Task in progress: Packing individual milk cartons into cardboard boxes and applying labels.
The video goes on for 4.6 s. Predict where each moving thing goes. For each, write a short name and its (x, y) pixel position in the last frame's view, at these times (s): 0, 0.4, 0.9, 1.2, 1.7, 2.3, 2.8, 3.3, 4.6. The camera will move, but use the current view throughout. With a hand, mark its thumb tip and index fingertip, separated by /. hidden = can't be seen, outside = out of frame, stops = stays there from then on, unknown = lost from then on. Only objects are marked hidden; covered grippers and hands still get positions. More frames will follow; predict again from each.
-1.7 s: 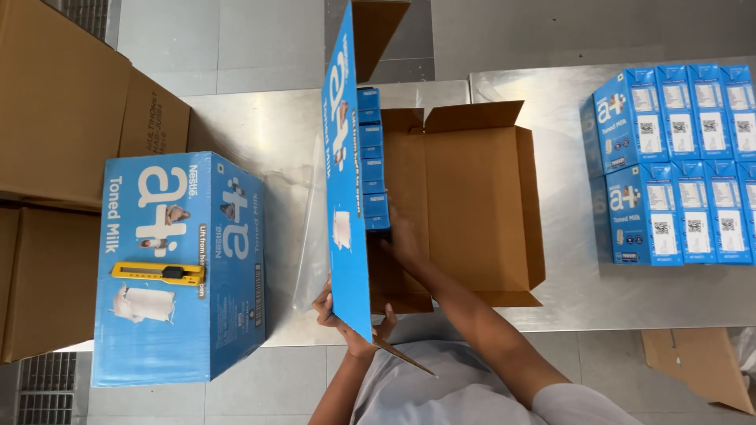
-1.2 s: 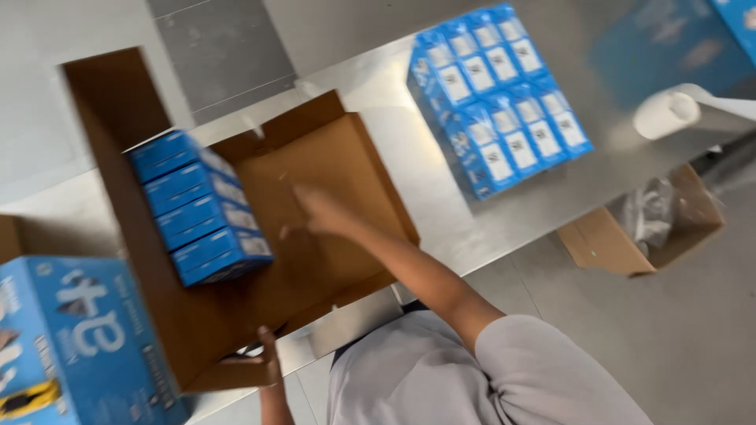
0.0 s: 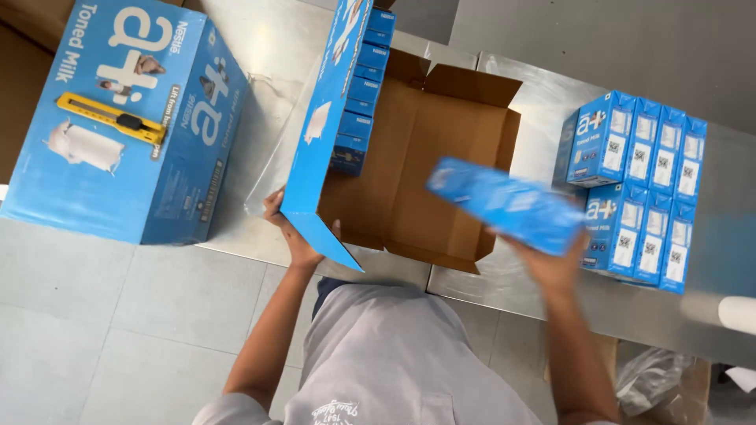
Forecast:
blue cardboard milk case: (384, 148) (378, 143) (386, 142) (344, 128) (337, 131) (390, 161) (383, 155) (377, 152) (350, 142)
blue milk carton: (508, 205) (351, 190) (330, 160) (337, 169) stops
blue milk carton: (617, 231) (617, 231) (617, 231) (617, 231) (612, 231) (616, 219) (378, 216) (325, 197) (381, 206)
blue milk carton: (652, 238) (652, 238) (652, 238) (652, 238) (652, 238) (652, 238) (652, 238) (652, 238) (637, 237)
left hand: (336, 217)/(282, 195) (330, 215)/(273, 189) (327, 217)/(274, 189) (296, 219)/(254, 203) (292, 211)/(249, 199) (330, 225)/(274, 200) (326, 230)/(272, 192) (320, 228)/(267, 195) (281, 233)/(234, 206)
right hand: (498, 234)/(549, 197) (350, 204)/(359, 183) (333, 175)/(351, 157) (410, 163)/(441, 138) (575, 222)/(633, 232) (583, 237)/(623, 241) (364, 237)/(395, 215) (341, 227)/(345, 193) (596, 227)/(658, 235)

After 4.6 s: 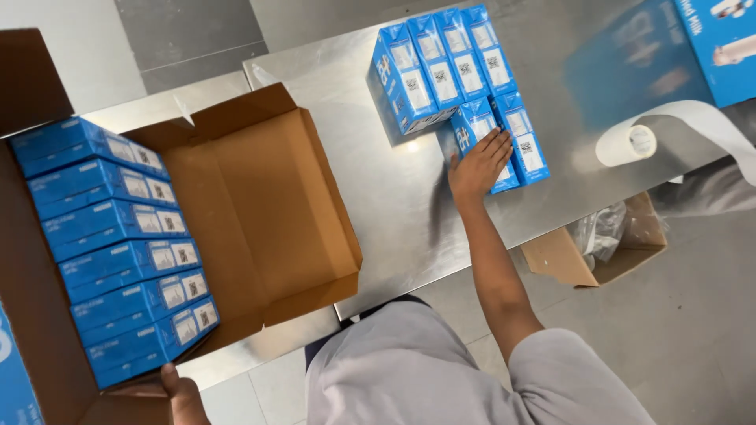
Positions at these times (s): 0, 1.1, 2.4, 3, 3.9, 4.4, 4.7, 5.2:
blue cardboard milk case: (177, 242) (175, 238) (225, 234) (211, 228) (182, 234) (200, 224) (191, 235) (203, 229)
blue milk carton: (482, 145) (173, 150) (146, 131) stops
blue milk carton: (402, 78) (402, 78) (409, 90) (394, 106) (169, 179) (148, 168) (156, 168) (156, 168)
left hand: (162, 377)/(95, 391) (166, 350)/(94, 364) (182, 333)/(120, 326) (198, 329)/(140, 337) (182, 339)/(103, 355) (180, 337)/(109, 350) (161, 351)/(82, 373) (170, 352)/(105, 365)
right hand: (451, 154)/(498, 131) (187, 167)/(190, 128) (388, 100)/(400, 46) (399, 119)/(404, 65) (185, 193)/(176, 156) (189, 176)/(161, 141) (337, 92)/(373, 65) (389, 91)/(437, 56)

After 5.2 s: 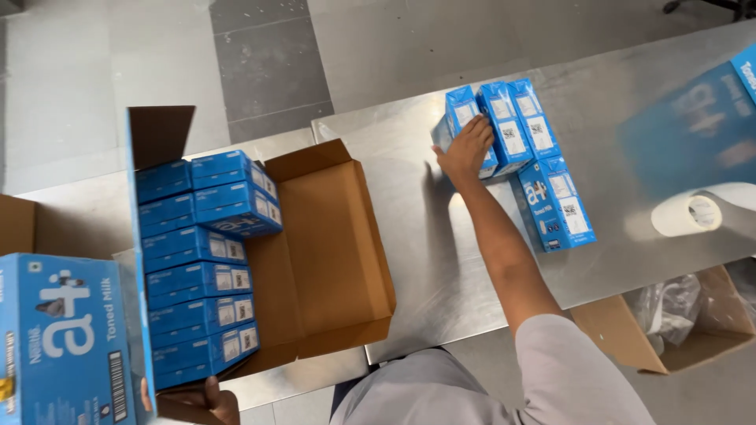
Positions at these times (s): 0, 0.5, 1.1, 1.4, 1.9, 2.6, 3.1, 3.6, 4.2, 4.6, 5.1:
blue cardboard milk case: (254, 260) (244, 256) (242, 256) (244, 257) (244, 247) (250, 250) (236, 259) (229, 262) (239, 262) (248, 258) (261, 254)
blue milk carton: (559, 204) (559, 204) (559, 204) (559, 204) (559, 204) (542, 204) (308, 269) (239, 279) stops
blue milk carton: (468, 130) (397, 116) (238, 248) (227, 244) (219, 237) (233, 237) stops
blue milk carton: (506, 125) (506, 125) (506, 125) (506, 125) (506, 125) (506, 125) (506, 125) (506, 125) (506, 125) (495, 127) (446, 140)
left hand: (209, 373)/(154, 378) (228, 357)/(164, 370) (226, 360)/(177, 357) (223, 357)/(183, 359) (211, 376)/(174, 370) (224, 366)/(179, 366) (219, 358)/(169, 362) (218, 363)/(173, 361) (205, 379)/(162, 384) (201, 382)/(150, 380) (242, 361)/(208, 361)
right hand: (433, 144)/(481, 115) (393, 151)/(421, 119) (259, 259)/(269, 224) (257, 255)/(261, 218) (268, 246)/(273, 211) (526, 192)/(555, 178) (327, 281)/(337, 243) (249, 293)/(255, 259) (304, 225)/(314, 188) (463, 123)/(520, 101) (440, 147)/(469, 116)

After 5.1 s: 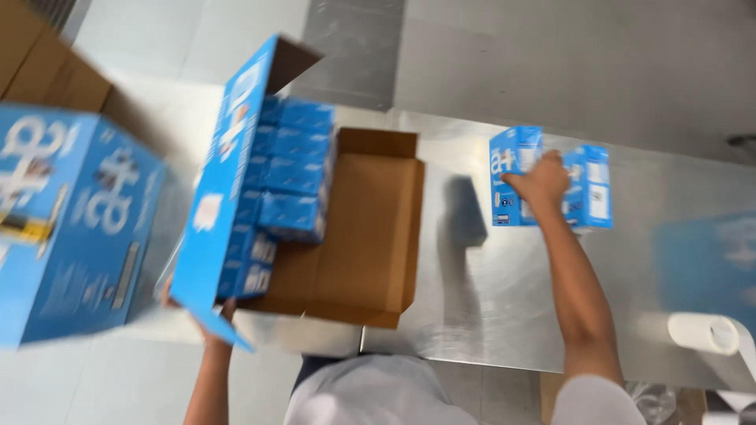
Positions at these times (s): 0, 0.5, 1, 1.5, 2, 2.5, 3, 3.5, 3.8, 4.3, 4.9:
blue cardboard milk case: (289, 207) (278, 206) (278, 214) (294, 199) (293, 202) (291, 206) (274, 221) (270, 217) (280, 213) (290, 205) (244, 202)
blue milk carton: (515, 175) (279, 289) (242, 260) (260, 253) stops
blue milk carton: (588, 187) (588, 187) (588, 187) (588, 187) (588, 202) (448, 230) (264, 308) (247, 293) (251, 290) (247, 284) (247, 284)
left hand: (234, 298)/(203, 285) (230, 297)/(185, 279) (225, 300)/(186, 279) (222, 304)/(218, 289) unknown
right hand: (502, 178)/(543, 161) (320, 289)/(325, 257) (269, 271)/(294, 248) (319, 268)/(328, 256) (567, 202)/(618, 192) (441, 249)/(465, 218) (290, 317)/(311, 281) (270, 304)/(294, 282) (274, 300)/(295, 283) (405, 266)/(418, 263) (335, 252)/(350, 242)

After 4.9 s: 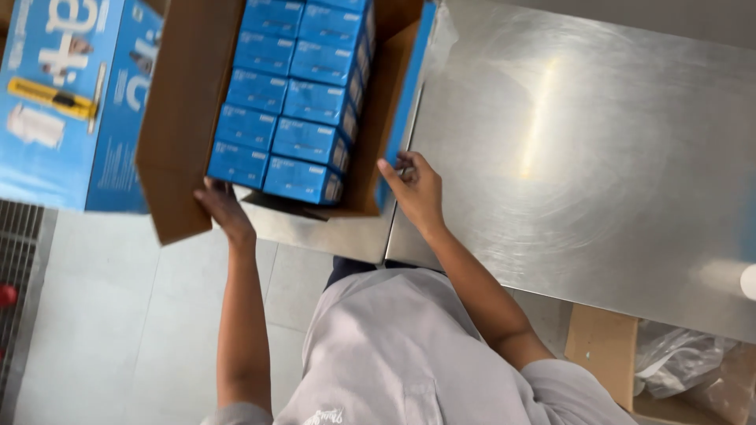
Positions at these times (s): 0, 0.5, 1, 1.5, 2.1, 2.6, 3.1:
blue cardboard milk case: (289, 106) (261, 107) (273, 86) (286, 105) (304, 93) (301, 95) (321, 110)
left hand: (196, 197)/(212, 163) (194, 197)/(204, 164) (259, 249)/(196, 172) (294, 250)/(275, 203) (281, 206)/(285, 201) (239, 13)/outside outside
right hand: (381, 167)/(397, 160) (305, 226)/(329, 140) (316, 235)/(333, 150) (333, 196)/(353, 154) (300, 220)/(330, 159) (308, 214)/(328, 165) (313, 222)/(319, 181)

